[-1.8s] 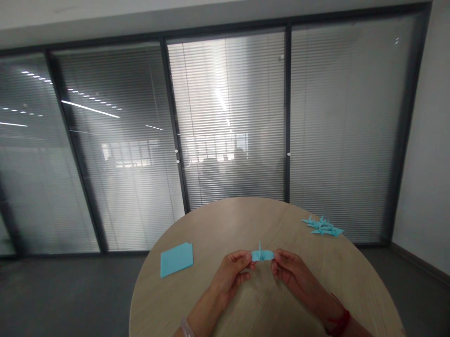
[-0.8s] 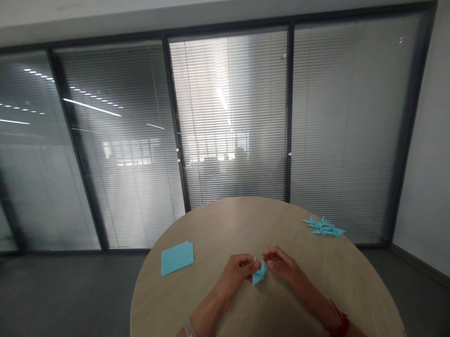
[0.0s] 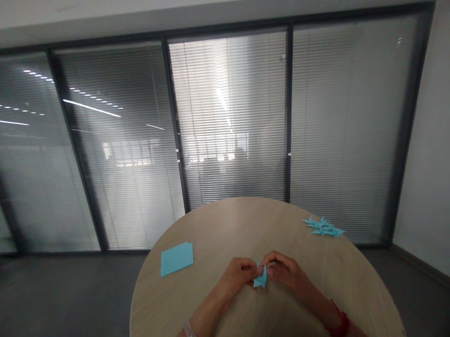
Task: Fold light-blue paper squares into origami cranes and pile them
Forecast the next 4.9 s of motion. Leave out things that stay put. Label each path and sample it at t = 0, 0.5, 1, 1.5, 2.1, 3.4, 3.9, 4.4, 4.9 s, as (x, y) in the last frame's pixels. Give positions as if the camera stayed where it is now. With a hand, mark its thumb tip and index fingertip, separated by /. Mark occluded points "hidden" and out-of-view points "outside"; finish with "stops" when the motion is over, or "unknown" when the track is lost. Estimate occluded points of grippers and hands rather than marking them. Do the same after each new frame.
left hand: (266, 269)/(262, 281) (268, 272)/(264, 284) (268, 272)/(262, 280) (264, 266)/(260, 276) (264, 266)/(259, 272) (265, 268)/(262, 274) stops
right hand: (267, 270)/(265, 269) (266, 270)/(266, 270) (266, 271)/(266, 274) (265, 270)/(265, 275) (262, 270)/(266, 282) stops

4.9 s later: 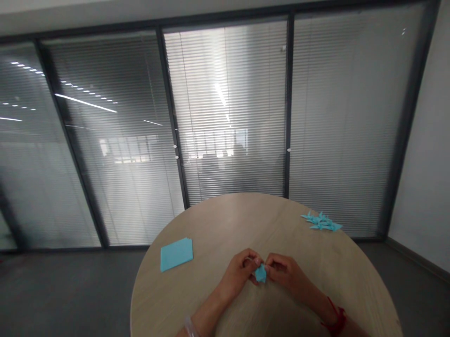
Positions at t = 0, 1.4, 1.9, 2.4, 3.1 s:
light-blue origami crane: (261, 273) (337, 231) stops
left hand: (263, 258)/(261, 266) (258, 255)/(256, 252) (256, 265)/(248, 245) (252, 272)/(246, 254) (252, 272)/(246, 254)
right hand: (262, 268)/(268, 277) (343, 233)/(345, 238) (285, 246)/(285, 234) unknown

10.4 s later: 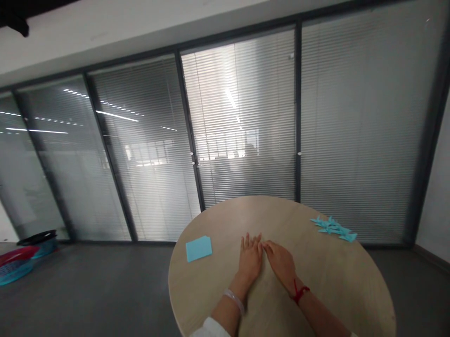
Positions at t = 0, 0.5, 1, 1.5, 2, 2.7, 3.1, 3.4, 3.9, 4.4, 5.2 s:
light-blue paper square: (199, 248) (199, 248) (199, 248) (199, 248) (199, 248) (199, 248) (199, 247) (203, 246) (206, 246) (246, 237) (256, 233)
left hand: (261, 244)/(262, 236) (255, 256)/(251, 245) (255, 256)/(251, 245) (255, 255)/(251, 245) (255, 256)/(251, 245) (247, 252)/(244, 240) (211, 251)/(206, 246) (208, 246)/(207, 251) (211, 243)/(210, 249) (239, 224)/(237, 232) (256, 235)/(260, 241)
right hand: (264, 245)/(260, 247) (261, 262)/(263, 249) unknown

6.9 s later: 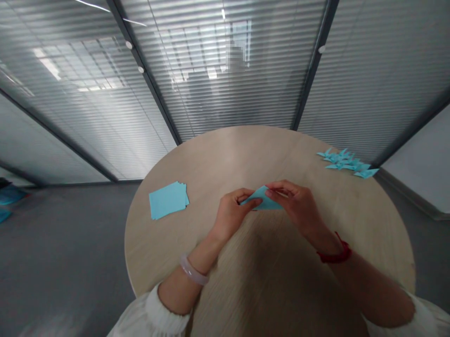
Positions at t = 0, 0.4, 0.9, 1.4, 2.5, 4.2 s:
light-blue paper square: (263, 198) (264, 199) (265, 199) (266, 201) (263, 196) (257, 190)
left hand: (262, 201)/(262, 198) (262, 201)/(264, 199) (262, 200)/(265, 200) (262, 202)/(266, 201) (246, 185)/(246, 184) unknown

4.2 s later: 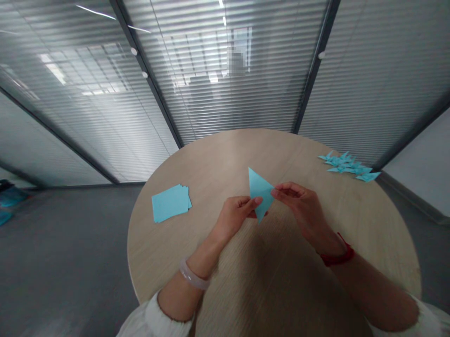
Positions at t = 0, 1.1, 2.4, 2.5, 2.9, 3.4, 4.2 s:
light-blue paper square: (260, 194) (265, 184) (255, 205) (254, 205) (252, 208) (250, 212) (260, 193)
right hand: (270, 192)/(274, 191) (276, 187)/(280, 185) (262, 199)/(267, 198) (262, 200)/(266, 198) (261, 202)/(264, 201) (260, 205)/(262, 205) (271, 191)/(274, 191)

